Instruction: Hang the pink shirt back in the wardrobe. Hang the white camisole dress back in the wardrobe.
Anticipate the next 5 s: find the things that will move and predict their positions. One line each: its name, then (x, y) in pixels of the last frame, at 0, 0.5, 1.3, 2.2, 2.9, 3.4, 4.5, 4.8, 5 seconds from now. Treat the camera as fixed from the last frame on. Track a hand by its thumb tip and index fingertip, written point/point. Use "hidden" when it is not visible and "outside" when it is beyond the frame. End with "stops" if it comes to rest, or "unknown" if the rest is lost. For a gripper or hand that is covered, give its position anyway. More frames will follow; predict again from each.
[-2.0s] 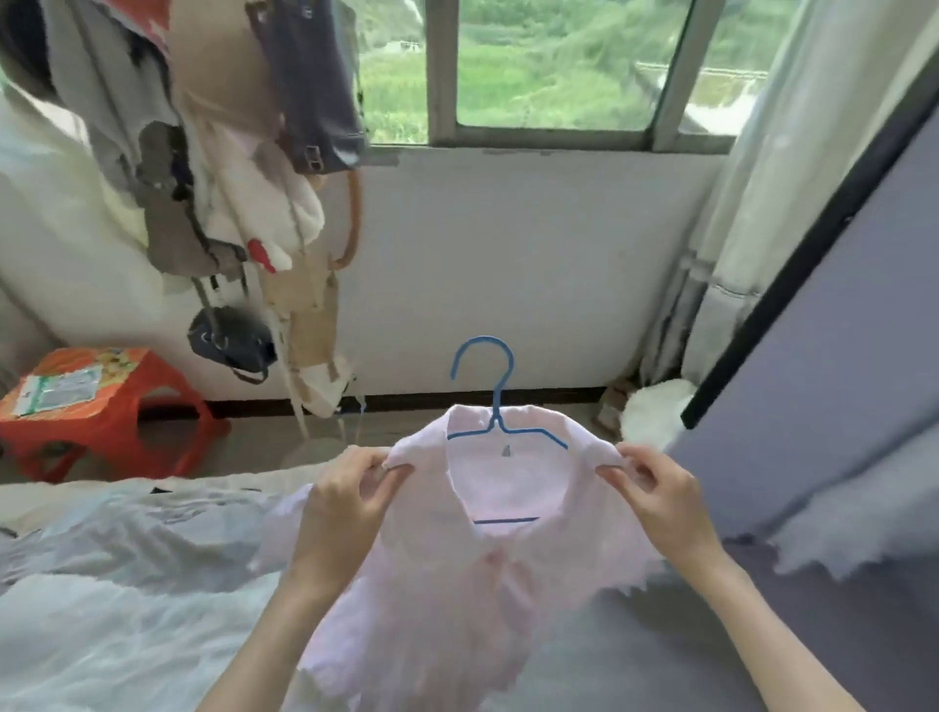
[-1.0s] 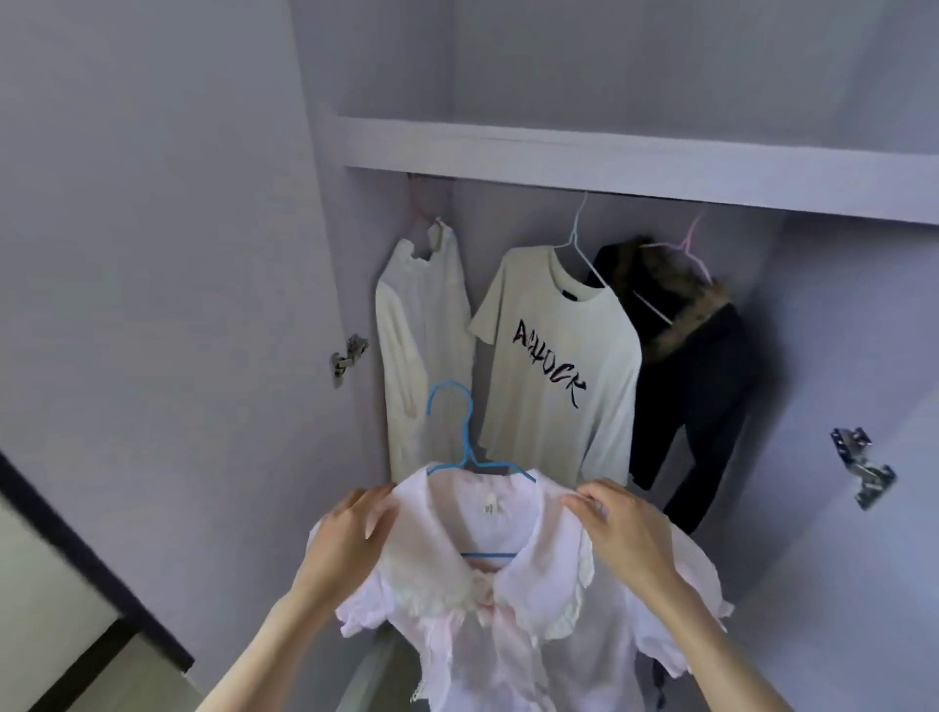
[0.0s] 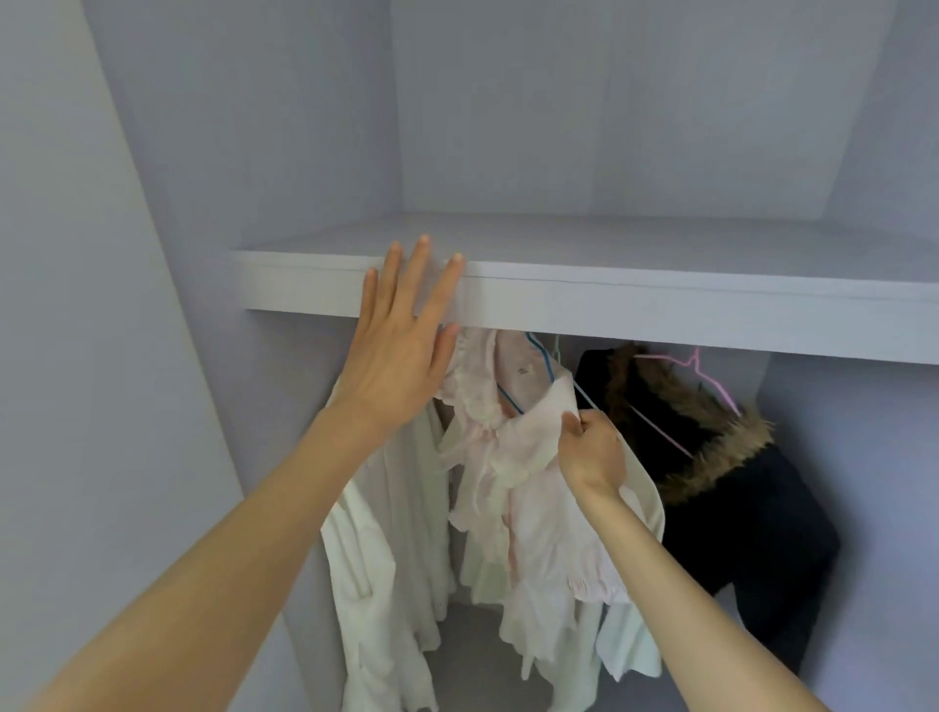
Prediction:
pink shirt on a blue hanger: (531, 506) (534, 506) (565, 520) (537, 483) stops
left hand: (450, 317)/(449, 254) (462, 310)/(452, 255) (455, 344)/(444, 280) outside unknown
right hand: (574, 412)/(569, 427) (576, 406)/(573, 416) (587, 425)/(600, 406) outside unknown

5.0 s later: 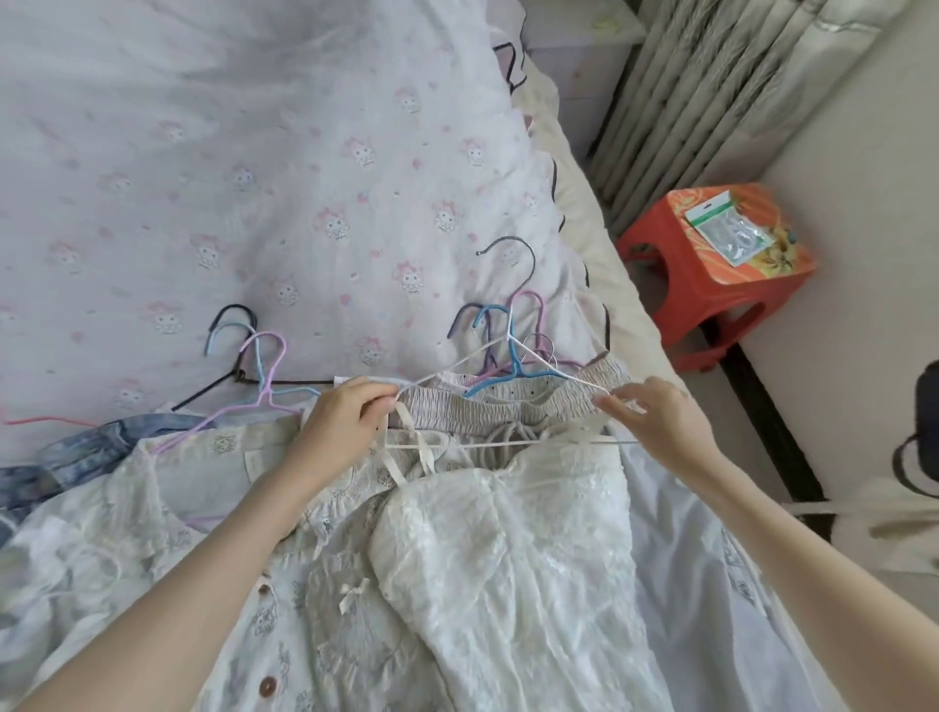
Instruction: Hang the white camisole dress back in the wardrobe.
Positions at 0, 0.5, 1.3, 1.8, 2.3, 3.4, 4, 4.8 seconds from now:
white camisole dress on a white hanger: (514, 587) (559, 635) outside hidden hidden hidden hidden hidden
left hand: (390, 393)/(398, 382) (749, 502)/(735, 500) unknown
right hand: (597, 393)/(605, 399) outside unknown

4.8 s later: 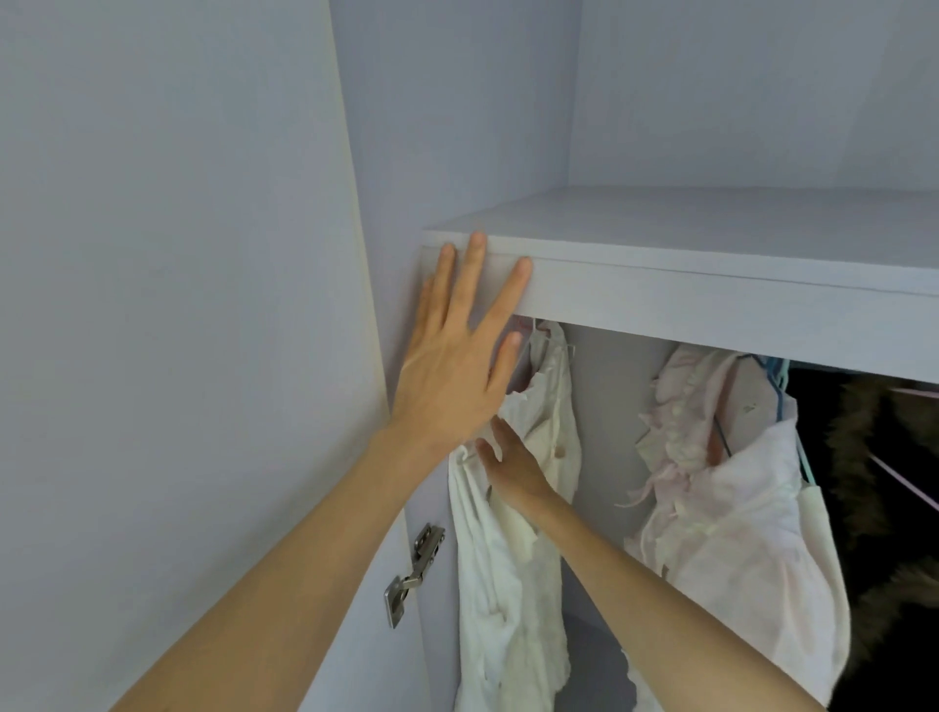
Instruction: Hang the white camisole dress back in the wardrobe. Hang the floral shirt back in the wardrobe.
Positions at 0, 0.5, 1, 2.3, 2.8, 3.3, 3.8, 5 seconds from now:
white camisole dress on a white hanger: (536, 573) (524, 603) (524, 603) (532, 562) (545, 577) (539, 587) stops
left hand: (509, 326)/(512, 257) (515, 707)/(515, 654) outside outside outside outside outside unknown
right hand: (477, 438)/(493, 409) outside/(568, 667) outside outside outside outside outside unknown

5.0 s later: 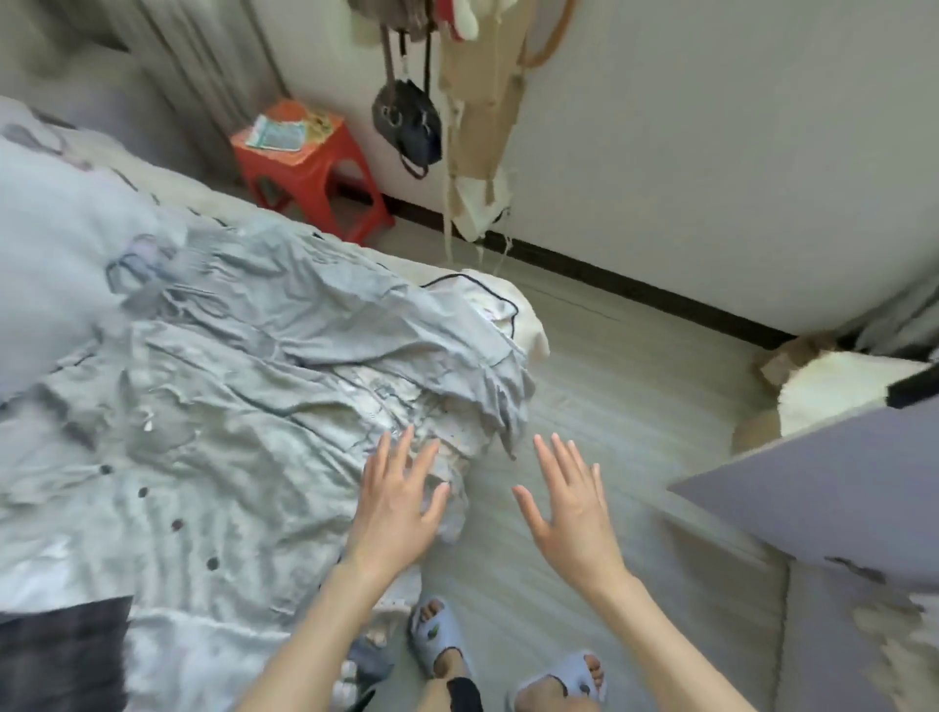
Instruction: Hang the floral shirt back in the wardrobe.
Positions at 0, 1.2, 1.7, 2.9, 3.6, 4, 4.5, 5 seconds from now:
floral shirt on a lilac hanger: (191, 492) (191, 492) (198, 496) (221, 401) (565, 308) (873, 376) outside outside
left hand: (444, 481)/(435, 431) (11, 482)/outside outside outside/(24, 276) outside outside outside outside
right hand: (513, 483)/(534, 428) (125, 374)/(114, 349) (73, 377)/(68, 361) (200, 169)/(234, 194) outside/(929, 56) unknown

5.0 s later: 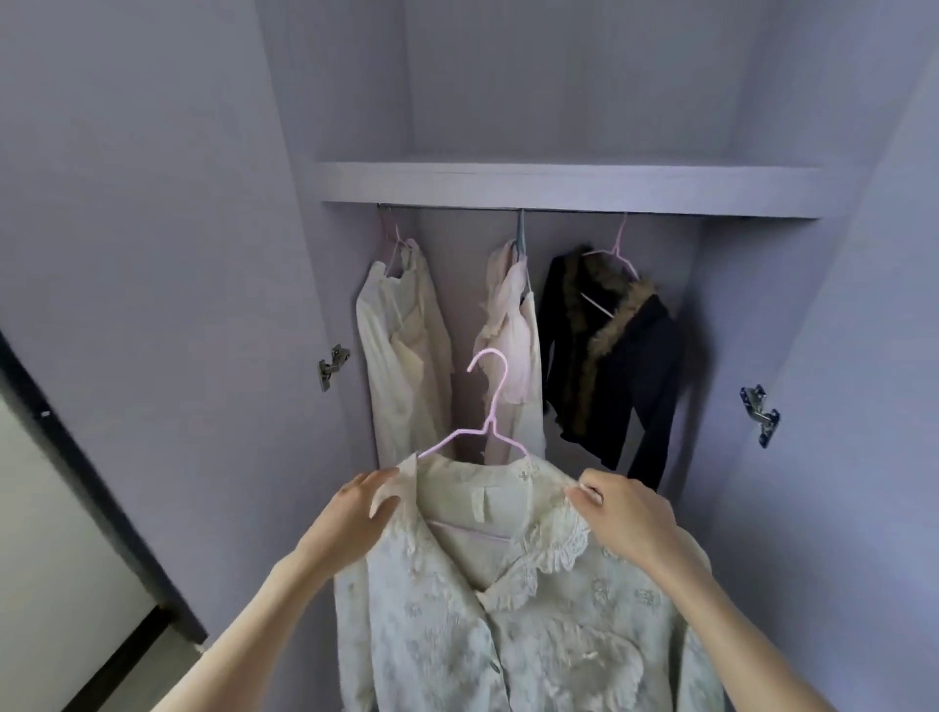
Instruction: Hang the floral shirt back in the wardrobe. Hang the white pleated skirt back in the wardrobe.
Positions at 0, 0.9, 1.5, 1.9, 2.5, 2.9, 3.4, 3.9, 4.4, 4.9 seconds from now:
floral shirt on a lilac hanger: (506, 639) (649, 482) (583, 344) (575, 342) (581, 337) (528, 405) stops
left hand: (394, 491)/(399, 463) (519, 388)/(519, 366) (549, 337)/(554, 322) (531, 334)/(535, 319) (509, 341)/(515, 315) (468, 360)/(461, 336) (294, 600)/(255, 584) unknown
right hand: (574, 480)/(599, 507) (662, 421)/(669, 437) (616, 296)/(621, 309) (609, 280)/(605, 292) (588, 302)/(600, 287) (505, 358)/(508, 346) (346, 529)/(332, 503) outside unknown

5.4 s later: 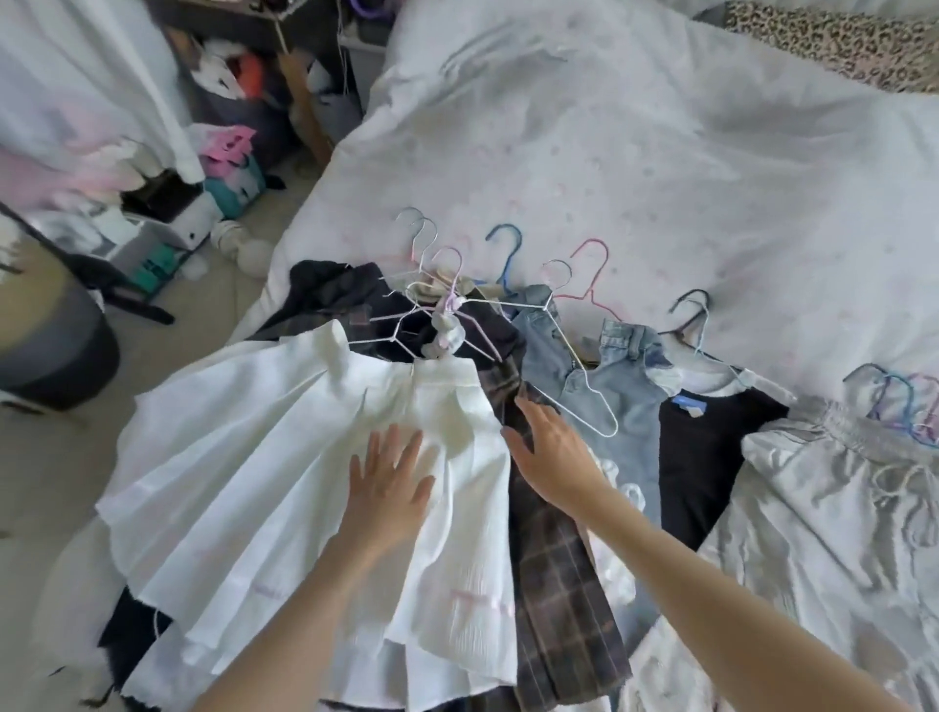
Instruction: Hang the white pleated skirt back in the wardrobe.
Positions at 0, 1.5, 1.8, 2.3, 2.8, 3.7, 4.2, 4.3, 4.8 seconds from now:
white pleated skirt on a white hanger: (315, 492) (887, 708) outside hidden hidden hidden hidden hidden hidden
left hand: (428, 472)/(419, 425) outside/(813, 422) unknown
right hand: (503, 425)/(519, 391) outside unknown

